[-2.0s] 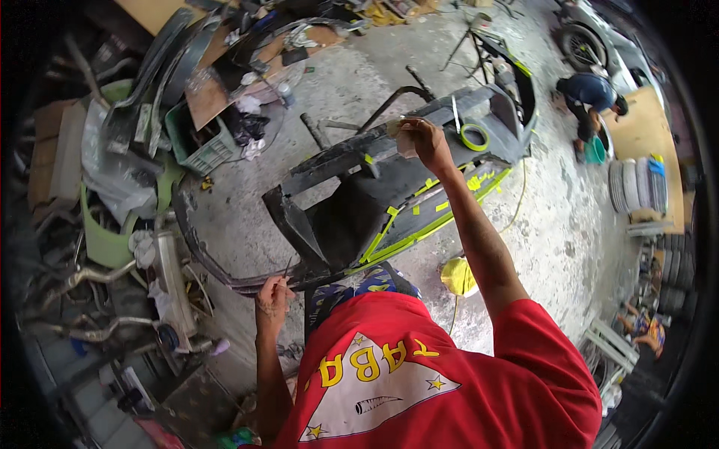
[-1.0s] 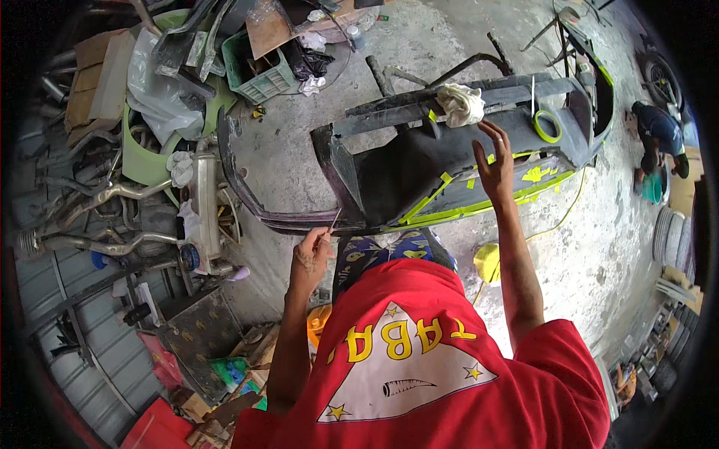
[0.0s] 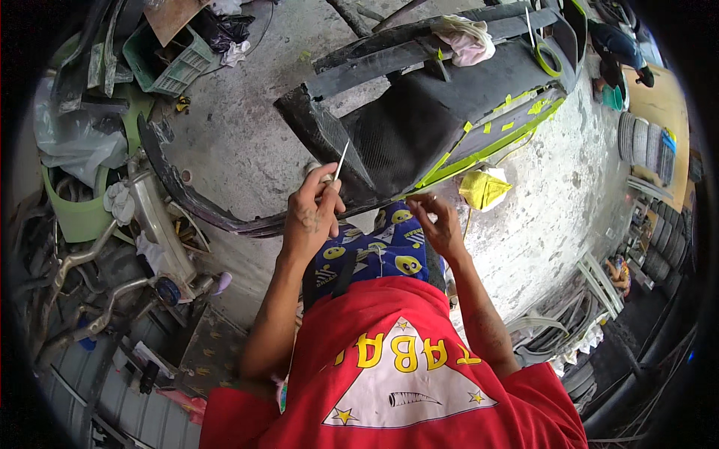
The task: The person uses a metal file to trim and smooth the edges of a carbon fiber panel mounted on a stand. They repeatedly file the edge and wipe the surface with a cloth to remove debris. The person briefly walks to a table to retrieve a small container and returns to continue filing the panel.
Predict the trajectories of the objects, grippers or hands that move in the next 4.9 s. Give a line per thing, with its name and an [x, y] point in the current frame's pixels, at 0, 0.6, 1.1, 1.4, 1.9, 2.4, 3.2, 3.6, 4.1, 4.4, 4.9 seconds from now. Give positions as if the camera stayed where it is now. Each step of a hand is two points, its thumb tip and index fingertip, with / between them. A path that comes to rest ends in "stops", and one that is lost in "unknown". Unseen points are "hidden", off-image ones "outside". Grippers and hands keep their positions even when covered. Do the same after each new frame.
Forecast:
thin metal file: [339, 165] [352, 157] [360, 154] [354, 148] [336, 144] [339, 138] [335, 142] [337, 133] [339, 124] [338, 125] [339, 144]
left hand: [336, 188]/[338, 172] [357, 178]/[350, 167] [368, 173]/[360, 163] [361, 165]/[352, 152] [337, 167]/[329, 150] [330, 162]/[328, 144] [324, 162]/[323, 150] [326, 152]/[328, 139] [326, 140]/[329, 131] [324, 142]/[327, 131] [334, 172]/[332, 153]
right hand: [413, 205]/[411, 200] [402, 200]/[398, 195] [415, 162]/[406, 155] [372, 109]/[363, 98] [392, 175]/[384, 158] [381, 179]/[375, 166] [382, 177]/[378, 165] [374, 122]/[363, 107] [364, 129]/[366, 128] [362, 131]/[361, 125] [372, 120]/[361, 115]

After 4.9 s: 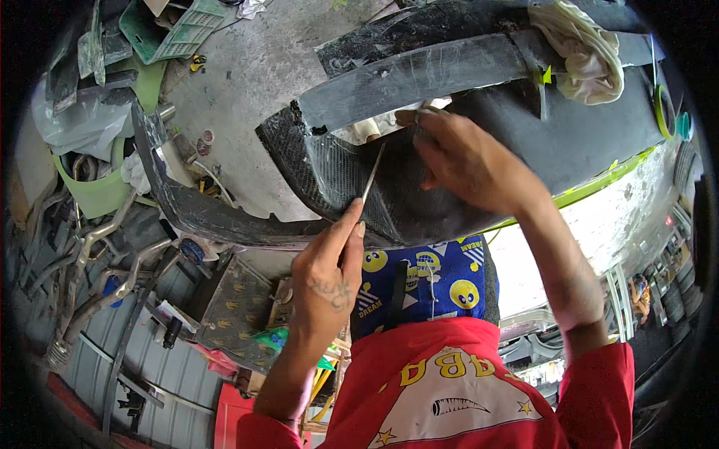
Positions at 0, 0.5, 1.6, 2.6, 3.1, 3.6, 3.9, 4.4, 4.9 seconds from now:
thin metal file: [368, 186] [378, 190] [383, 193] [386, 192] [386, 189] [386, 191] [381, 191] [377, 186] [364, 197]
left hand: [357, 231]/[357, 202] [370, 231]/[366, 204] [377, 237]/[373, 210] [384, 236]/[377, 212] [382, 233]/[376, 206] [385, 237]/[376, 210] [379, 236]/[372, 211] [371, 232]/[369, 204] [358, 251]/[350, 228]
right hand: [423, 151]/[407, 134] [464, 210]/[452, 192] [451, 156]/[433, 139] [439, 171]/[425, 134] [433, 199]/[427, 164] [431, 195]/[423, 150] [420, 156]/[411, 113] [416, 158]/[410, 122] [434, 189]/[428, 138]

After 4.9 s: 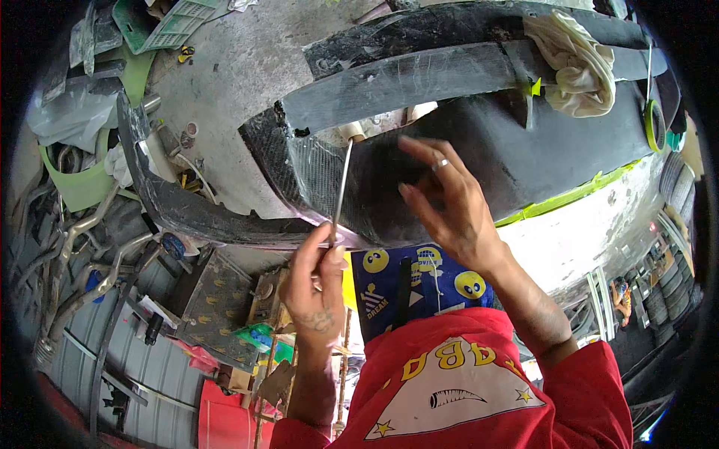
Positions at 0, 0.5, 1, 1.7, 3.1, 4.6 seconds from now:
thin metal file: [339, 199] [318, 191] [201, 79] [332, 154] [337, 153] [340, 151]
left hand: [332, 252]/[324, 229] [290, 238]/[289, 214] [174, 120]/[178, 96] [279, 167]/[296, 152] [284, 170]/[300, 153] [285, 171]/[304, 156]
right hand: [409, 192]/[404, 143] [399, 216]/[400, 171] [371, 218]/[376, 175] [376, 215]/[385, 175] [373, 204]/[393, 152] [378, 201]/[395, 146]

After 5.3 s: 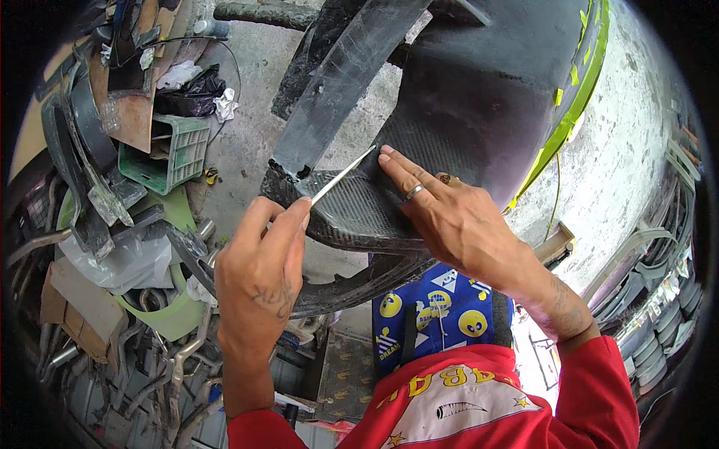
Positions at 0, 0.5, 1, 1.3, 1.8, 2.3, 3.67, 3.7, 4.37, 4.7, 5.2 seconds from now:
thin metal file: [334, 182] [330, 181] [334, 179] [211, 194] [239, 153] [216, 129] [331, 160] [332, 162] [332, 158] [334, 156] [338, 157]
left hand: [300, 227]/[304, 203] [295, 227]/[299, 205] [296, 221]/[303, 198] [201, 230]/[197, 210] [210, 174]/[215, 161] [183, 163]/[187, 145] [278, 184]/[285, 172] [280, 184]/[287, 171] [273, 175]/[280, 168] [267, 176]/[274, 167] [279, 171]/[286, 165]
right hand: [414, 211]/[388, 155] [416, 213]/[392, 153] [415, 210]/[390, 157] [415, 214]/[389, 160] [413, 213]/[386, 168] [414, 203]/[392, 171] [410, 206]/[396, 178] [410, 206]/[397, 178] [412, 207]/[396, 179] [414, 200]/[388, 164] [415, 203]/[388, 165]

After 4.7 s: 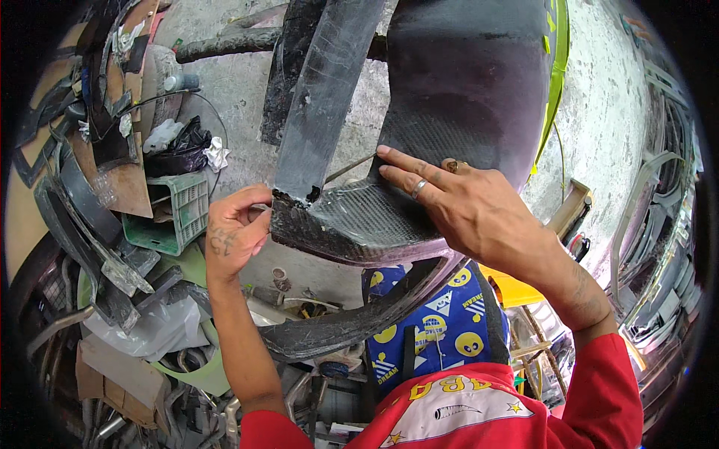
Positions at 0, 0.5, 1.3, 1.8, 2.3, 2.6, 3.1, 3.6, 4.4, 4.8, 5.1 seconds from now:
thin metal file: [333, 176] [337, 176] [336, 175] [339, 174] [339, 174] [339, 175] [267, 211] [270, 249] [383, 223] [370, 224] [369, 223]
left hand: [270, 214]/[275, 203] [281, 206]/[286, 198] [275, 211]/[278, 200] [278, 212]/[281, 200] [284, 206]/[287, 193] [279, 214]/[282, 204] [260, 222]/[261, 209] [248, 318]/[238, 297] [406, 299]/[382, 254] [388, 302]/[368, 258] [385, 300]/[372, 256]
right hand: [428, 198]/[391, 168] [430, 201]/[391, 169] [427, 196]/[388, 163] [434, 199]/[399, 162] [429, 198]/[395, 163] [430, 198]/[397, 167] [421, 194]/[390, 155] [434, 193]/[413, 173] [419, 232]/[377, 183] [409, 231]/[365, 185] [409, 235]/[365, 185]

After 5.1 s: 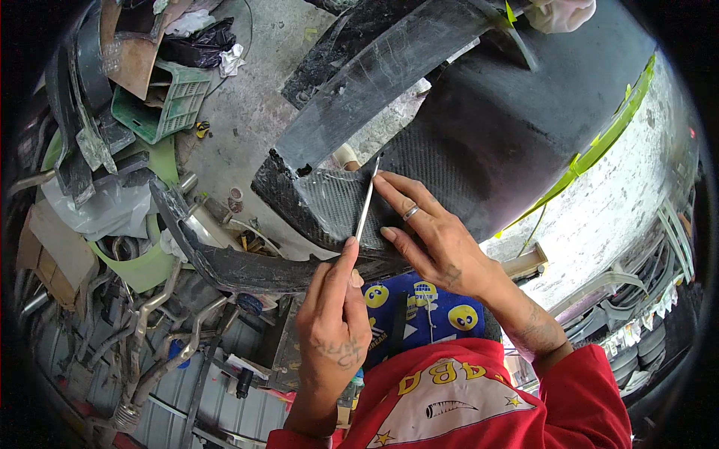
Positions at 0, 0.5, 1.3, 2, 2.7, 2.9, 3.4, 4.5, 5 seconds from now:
thin metal file: [365, 211] [366, 210] [370, 205] [359, 200] [365, 202] [372, 203] [371, 203] [379, 197] [379, 200]
left hand: [349, 280]/[356, 240] [349, 282]/[352, 241] [344, 278]/[352, 233] [324, 263]/[338, 223] [341, 270]/[350, 230] [355, 273]/[358, 230] [351, 273]/[356, 230] [347, 272]/[361, 227] [348, 266]/[360, 225]
right hand: [392, 235]/[378, 178] [390, 237]/[381, 174] [394, 235]/[386, 172] [389, 233]/[383, 169] [391, 232]/[385, 170] [393, 232]/[388, 171] [392, 231]/[385, 172] [398, 235]/[397, 174] [399, 235]/[399, 173]

